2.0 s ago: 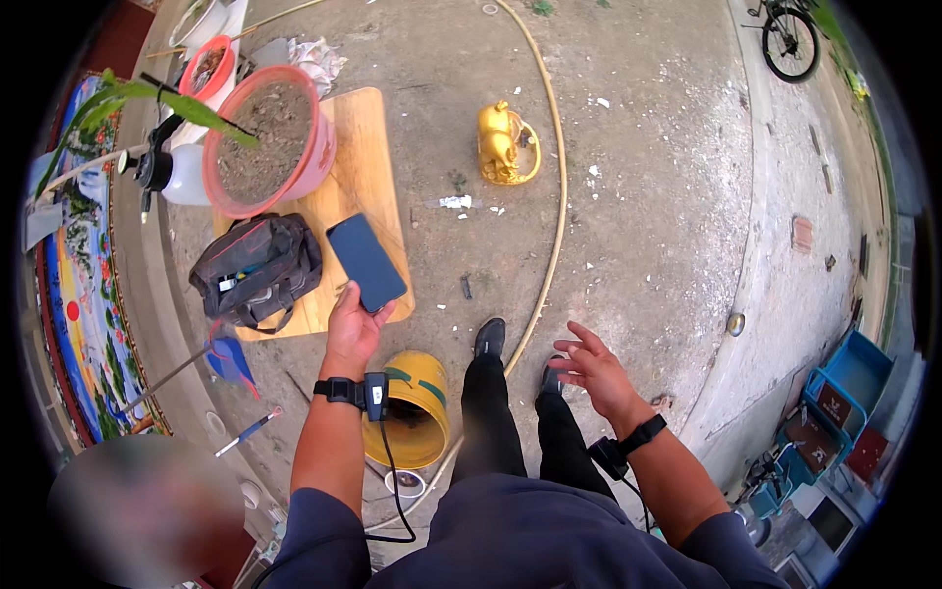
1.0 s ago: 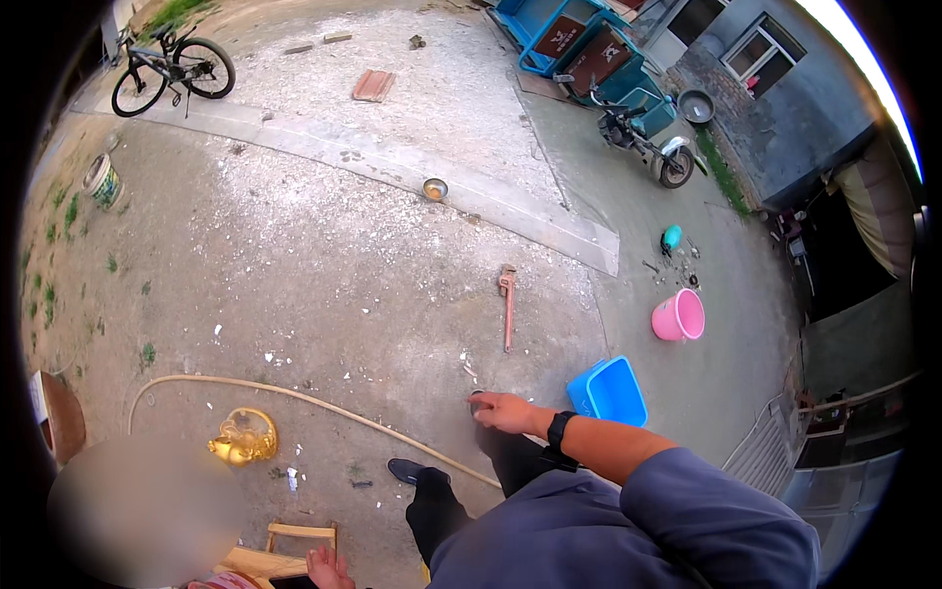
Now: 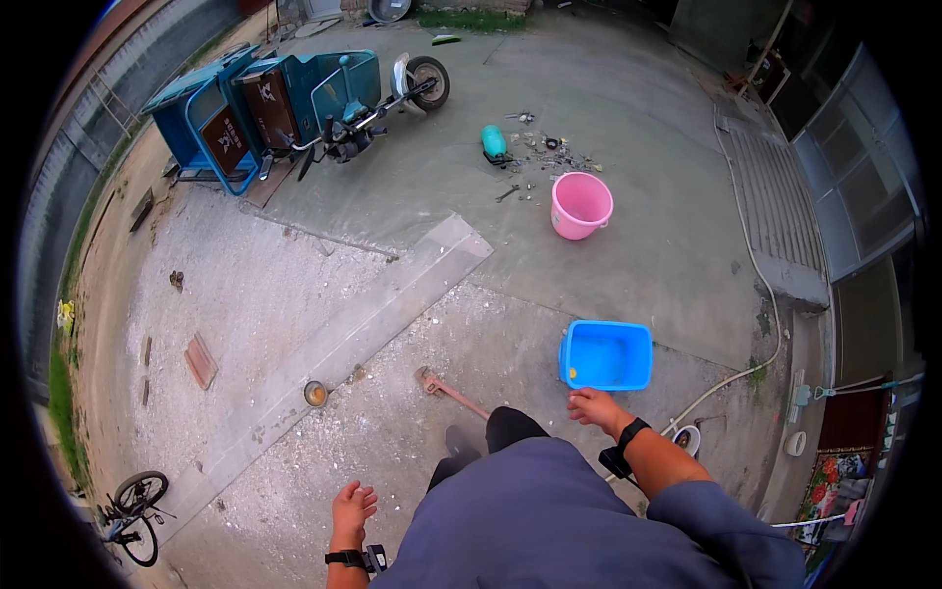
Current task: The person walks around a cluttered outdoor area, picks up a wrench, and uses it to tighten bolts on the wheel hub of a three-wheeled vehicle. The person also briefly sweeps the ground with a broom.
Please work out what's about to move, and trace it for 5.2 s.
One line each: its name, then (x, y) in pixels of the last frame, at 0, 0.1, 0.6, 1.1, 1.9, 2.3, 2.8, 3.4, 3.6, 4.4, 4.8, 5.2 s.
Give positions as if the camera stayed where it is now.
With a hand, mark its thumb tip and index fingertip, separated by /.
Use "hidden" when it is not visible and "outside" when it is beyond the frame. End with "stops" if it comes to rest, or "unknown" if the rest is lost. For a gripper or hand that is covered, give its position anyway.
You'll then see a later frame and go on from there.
left hand: (360, 490)/(359, 482) (350, 455)/(349, 448) (372, 299)/(372, 301) (373, 178)/(374, 185) (412, 54)/(411, 63) (428, 45)/(428, 53) (432, 22)/(432, 29) (414, 15)/(417, 20) (395, 11)/(398, 16) (346, 10)/(349, 13) (317, 21)/(321, 23) (299, 27)/(303, 29)
right hand: (572, 398)/(569, 396) (576, 393)/(572, 392) (589, 282)/(586, 291) (539, 157)/(538, 165) (539, 64)/(540, 71) (520, 38)/(522, 43) (495, 18)/(496, 21) (457, 2)/(458, 4) outside/(438, 1) outside (339, 5)/(341, 6) (313, 11)/(314, 12)

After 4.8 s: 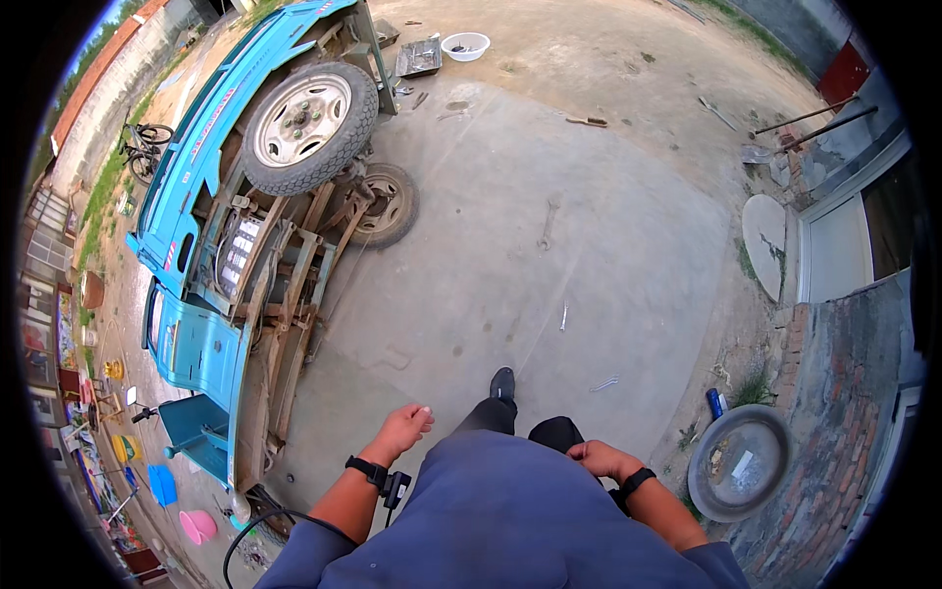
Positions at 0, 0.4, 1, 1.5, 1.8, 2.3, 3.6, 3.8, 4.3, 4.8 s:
left hand: (424, 411)/(427, 418) (437, 333)/(440, 344) (458, 243)/(462, 255) unknown
right hand: (563, 470)/(562, 470) (595, 351)/(592, 356) (597, 227)/(597, 235) (576, 156)/(576, 163) (581, 143)/(583, 148) (603, 188)/(605, 190) (621, 165)/(622, 168) (624, 169)/(626, 174) (620, 160)/(622, 165) (613, 142)/(614, 148)

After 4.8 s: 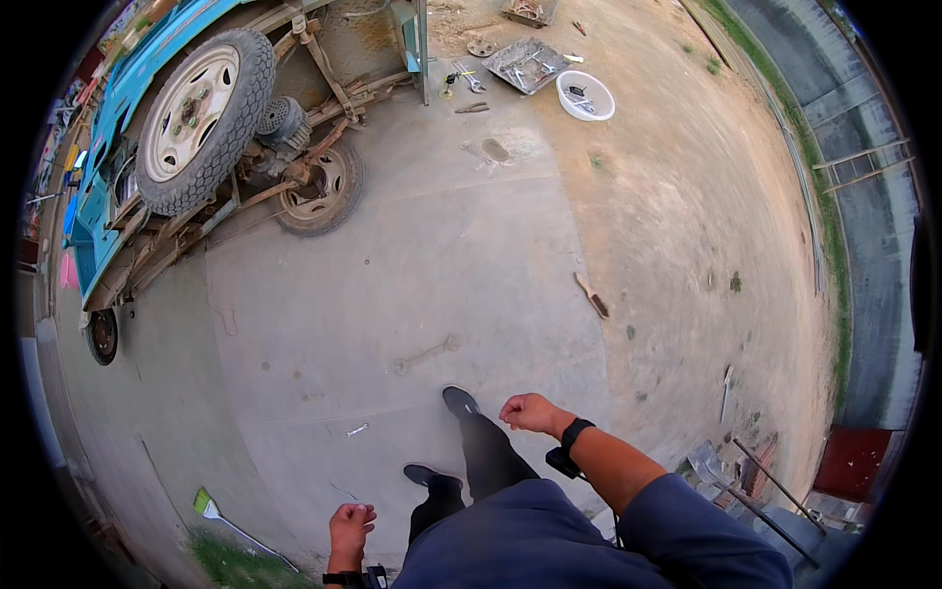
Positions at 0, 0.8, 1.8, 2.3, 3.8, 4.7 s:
left hand: (361, 506)/(365, 508) (309, 495)/(316, 503) (365, 383)/(357, 380) (441, 196)/(434, 202) (523, 55)/(519, 57) (529, 51)/(528, 53)
right hand: (506, 418)/(503, 419) (467, 407)/(475, 415) (529, 374)/(527, 377) (563, 241)/(561, 247) (603, 80)/(602, 86) (570, 111)/(571, 117)

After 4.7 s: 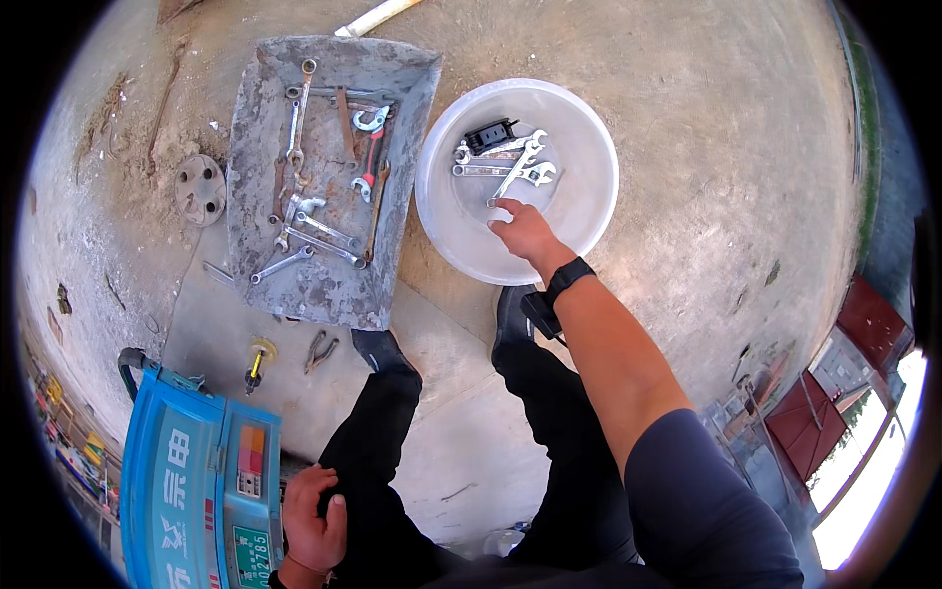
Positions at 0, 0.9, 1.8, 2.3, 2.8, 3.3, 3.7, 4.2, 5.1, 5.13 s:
silver open-end wrench: (517, 169) (526, 239) outside outside outside (354, 579) (348, 553) (338, 569) outside outside
green and white broom: (392, 549) (392, 549) (392, 549) (392, 549) (392, 549) (392, 549) (392, 549) (393, 549) outside outside
left hand: (336, 501)/(333, 484) (369, 501)/(360, 489) outside outside outside outside/(428, 588) (415, 559)/(414, 559) (413, 555)/(415, 553) outside outside
right hand: (491, 224)/(498, 205) (536, 265)/(530, 244) outside outside outside (362, 588)/(363, 587) (356, 562)/(359, 560) (349, 573)/(350, 570) outside outside

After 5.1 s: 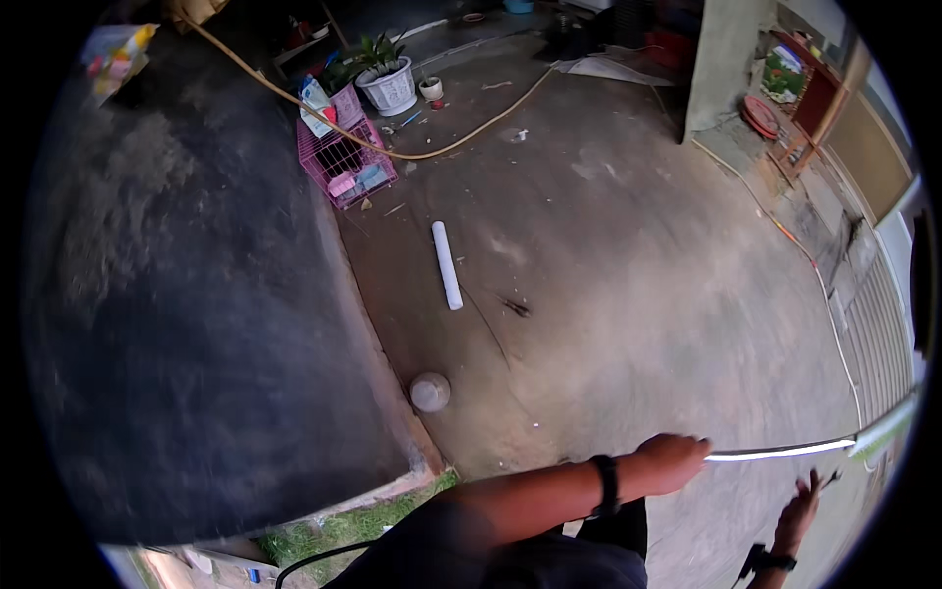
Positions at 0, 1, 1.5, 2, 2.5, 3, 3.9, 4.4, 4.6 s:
silver open-end wrench: (824, 484) (598, 56) (542, 12) (549, 3) (509, 13) stops
green and white broom: (849, 442) (538, 69) (470, 66) (412, 114) (478, 119) (505, 121) (506, 122) (507, 131) (511, 132)
left hand: (700, 466)/(692, 457) (471, 75)/(473, 87) (481, 38)/(485, 46) (447, 83)/(455, 88) (513, 75)/(517, 80) (543, 67)/(550, 77) (546, 73)/(552, 84) (557, 82)/(560, 92) (559, 85)/(563, 94)
right hand: (802, 489)/(812, 471) (594, 58)/(597, 67) (541, 13)/(545, 20) (549, 4)/(555, 9) (511, 12)/(514, 18) (503, 10)/(513, 18) (509, 10)/(518, 18) stops

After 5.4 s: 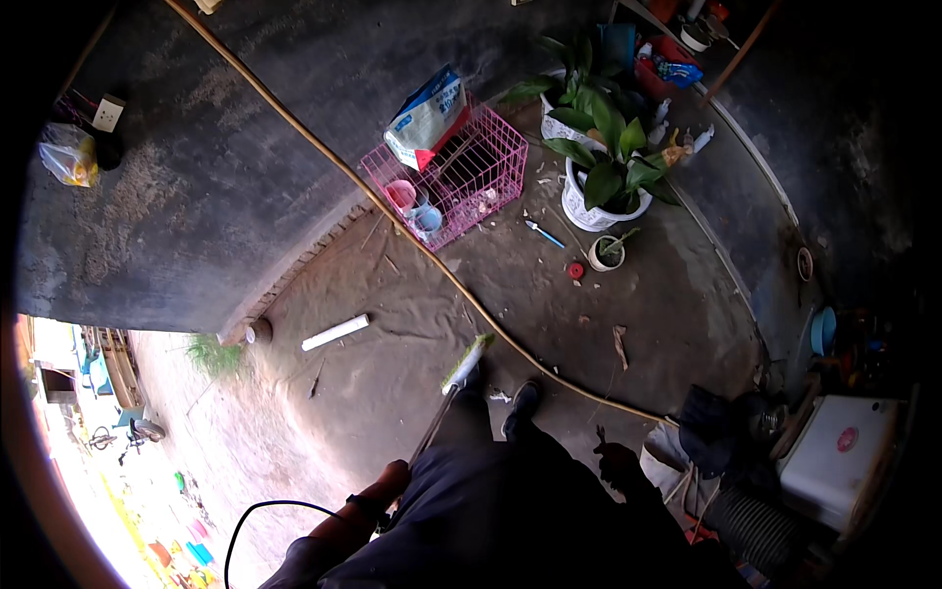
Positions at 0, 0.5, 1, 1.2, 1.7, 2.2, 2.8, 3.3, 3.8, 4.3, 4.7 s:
silver open-end wrench: (602, 440) (601, 441) (604, 426) (602, 420) (525, 416) (391, 377) (238, 363) (191, 391) (175, 388) (174, 400) (183, 427)
green and white broom: (453, 389) (452, 390) (450, 400) (441, 417) (405, 432) (392, 468) (342, 502) (314, 465) stops
left hand: (411, 474)/(405, 474) (410, 475)/(404, 475) (419, 491)/(414, 492) (421, 501)/(414, 505) (385, 516)/(386, 522) (391, 533)/(396, 539) (329, 534)/(336, 538) (248, 507)/(255, 509) (206, 481)/(212, 483) (160, 446)/(164, 446) (154, 400)/(157, 396)
right hand: (602, 448)/(596, 454) (602, 448)/(596, 455) (605, 434)/(601, 441) (604, 430)/(601, 437) (526, 422)/(527, 431) (389, 380)/(400, 387) (237, 364)/(244, 366) (191, 393)/(196, 395) (175, 390)/(179, 391) (172, 403)/(177, 406) (179, 425)/(186, 427)

